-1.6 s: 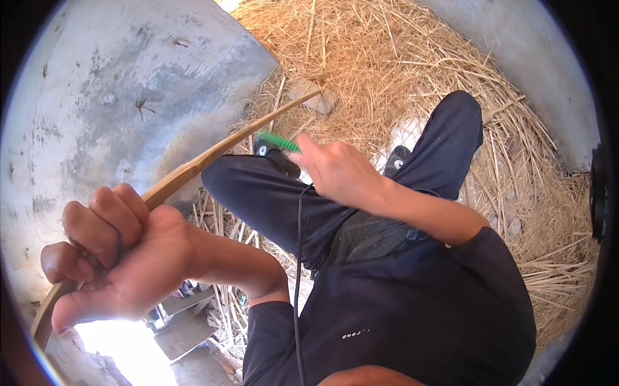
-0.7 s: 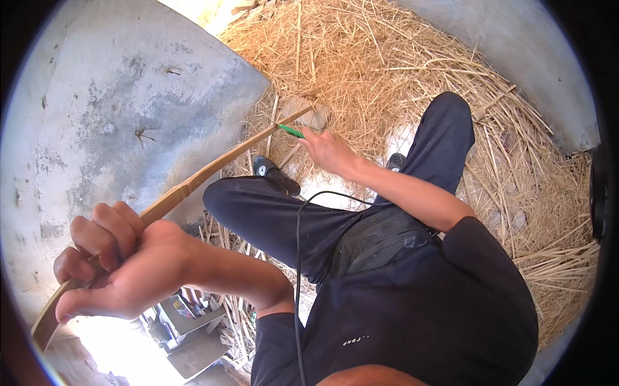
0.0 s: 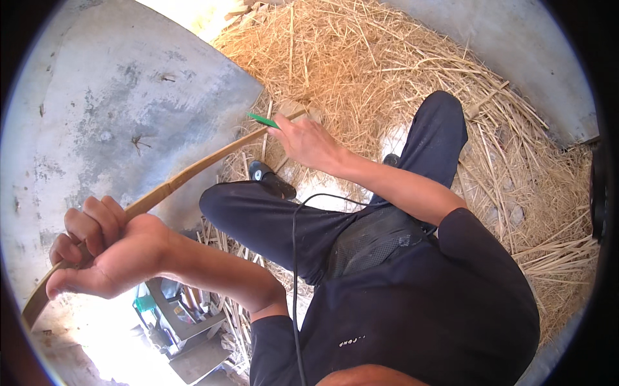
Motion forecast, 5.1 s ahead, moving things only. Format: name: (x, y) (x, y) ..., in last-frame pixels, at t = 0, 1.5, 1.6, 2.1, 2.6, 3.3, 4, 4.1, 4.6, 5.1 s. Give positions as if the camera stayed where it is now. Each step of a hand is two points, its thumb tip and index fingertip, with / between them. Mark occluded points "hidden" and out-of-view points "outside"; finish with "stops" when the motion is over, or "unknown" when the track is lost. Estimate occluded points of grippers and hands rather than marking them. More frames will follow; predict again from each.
long bamboo strip: (169, 186) (157, 180) (160, 177) (174, 187) (179, 192) (178, 191) (173, 182) (167, 178) (169, 183) (161, 189)
green utility knife: (264, 121) hidden (351, 138) (272, 123) (290, 134) (271, 116) (295, 120) (295, 118) (296, 122) (275, 101)
left hand: (44, 299)/(85, 253) (32, 273)/(72, 232) (35, 281)/(75, 239) (58, 316)/(88, 269) (77, 333)/(100, 277) (69, 335)/(97, 276) (47, 315)/(86, 256) (45, 305)/(82, 250) (44, 305)/(80, 251) (50, 304)/(81, 250)
right hand: (279, 132)/(287, 129) (340, 141)/(336, 137) (356, 146)/(354, 145) (286, 136)/(290, 137) (299, 139)/(306, 138) (285, 131)/(291, 127) (306, 125)/(311, 123) (302, 128)/(305, 130) (302, 128)/(306, 124) (281, 119)/(281, 113)

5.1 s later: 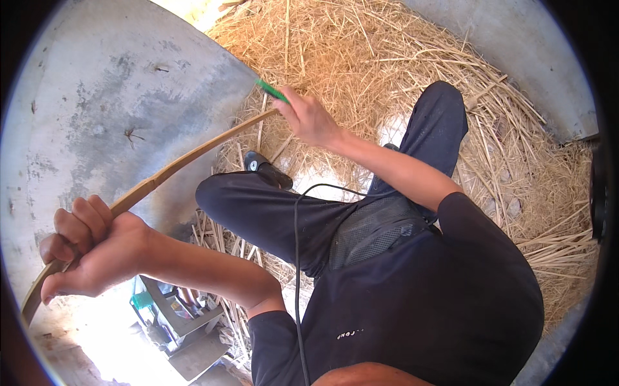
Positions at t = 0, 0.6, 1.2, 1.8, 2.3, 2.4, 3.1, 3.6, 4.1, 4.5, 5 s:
long bamboo strip: (155, 181) (155, 180) (161, 166) (165, 174) (160, 181) (159, 184) (184, 213) (186, 212) (184, 208) (182, 201) (184, 202)
green utility knife: (271, 91) (282, 77) (339, 106) (277, 106) (310, 107) (285, 87) (274, 110) (295, 124) (281, 119) (323, 115) (254, 137)
left hand: (43, 312)/(72, 252) (41, 311)/(71, 245) (33, 303)/(70, 244) (42, 300)/(73, 254) (46, 299)/(75, 257) (48, 298)/(74, 255) (97, 348)/(112, 296) (98, 351)/(117, 297) (87, 346)/(102, 289) (80, 343)/(95, 280) (82, 355)/(99, 292)
right hand: (278, 109)/(277, 103) (294, 92)/(290, 92) (340, 111)/(347, 118) (289, 116)/(295, 114) (312, 112)/(321, 117) (297, 94)/(302, 105) (290, 117)/(294, 127) (303, 128)/(310, 133) (290, 120)/(301, 126) (328, 125)/(333, 123) (272, 147)/(279, 144)

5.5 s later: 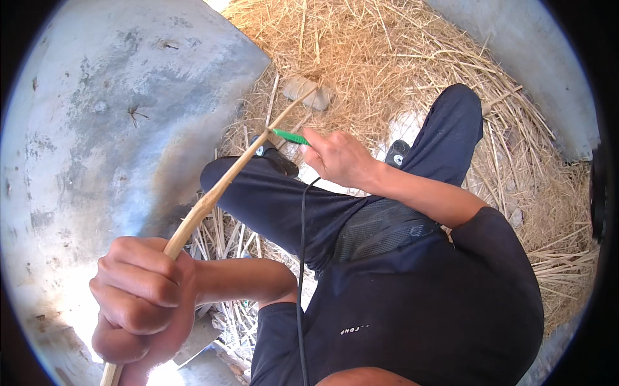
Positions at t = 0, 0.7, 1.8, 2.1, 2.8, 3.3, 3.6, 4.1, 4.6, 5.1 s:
long bamboo strip: (208, 202) (195, 203) (210, 182) (217, 162) (179, 177) (184, 170) (183, 168) (152, 145) (156, 139) (162, 143)
green utility knife: (290, 137) (281, 138) (313, 96) (326, 121) (298, 98) (291, 89) (322, 99) (287, 73) (293, 62) (302, 102)
right hand: (307, 147)/(314, 144) (302, 150)/(307, 143) (329, 112)/(330, 117) (327, 130)/(332, 135) (306, 110)/(313, 119) (301, 103)/(307, 111) (325, 103)/(326, 104) (298, 82)/(302, 95) (299, 80)/(301, 93) (309, 111)/(317, 112)

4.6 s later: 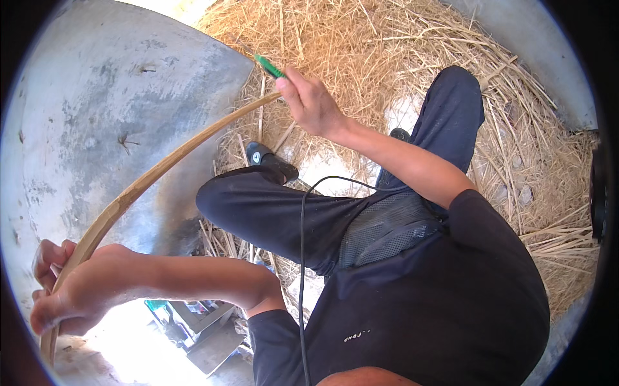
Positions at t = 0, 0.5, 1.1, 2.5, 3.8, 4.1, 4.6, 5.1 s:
long bamboo strip: (135, 190) (140, 194) (142, 205) (149, 216) (146, 174) (153, 199) (154, 207) (174, 191)
green utility knife: (270, 68) (289, 106) (287, 101) (277, 107) (290, 102) (266, 91) (261, 100) (287, 103)
right hand: (279, 86)/(285, 99) (297, 114)/(306, 113) (295, 108)/(303, 115) (289, 110)/(297, 115) (291, 111)/(298, 115) (279, 100)/(285, 108) (278, 107)/(285, 113) (281, 109)/(288, 108)

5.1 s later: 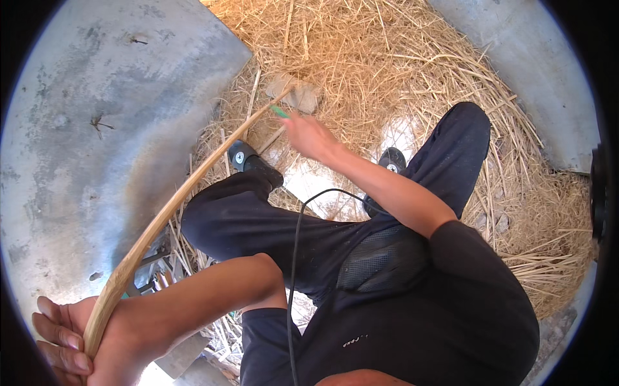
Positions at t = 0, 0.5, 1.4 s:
long bamboo strip: (153, 231) (141, 254) (148, 257)
right hand: (275, 120)/(280, 119) (290, 123)/(296, 122) (280, 121)/(288, 126)

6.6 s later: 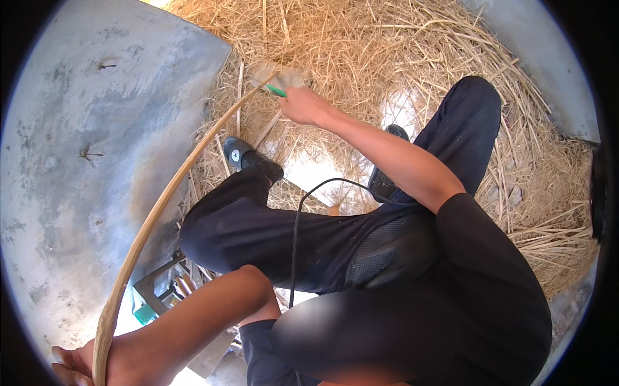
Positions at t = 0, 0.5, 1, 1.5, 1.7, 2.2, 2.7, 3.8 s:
long bamboo strip: hidden (136, 252) (134, 259) (126, 273) (93, 320) (121, 282) (130, 267) (132, 256)
green utility knife: (277, 91) (252, 85) (263, 94) (250, 82) (266, 89) (271, 89) (257, 85) (274, 91)
right hand: (281, 98)/(290, 101) (265, 92)/(279, 109) (270, 95)/(287, 113) (261, 85)/(273, 98) (267, 87)/(278, 98) (281, 93)/(292, 104) (267, 90)/(283, 107) (276, 94)/(284, 102)

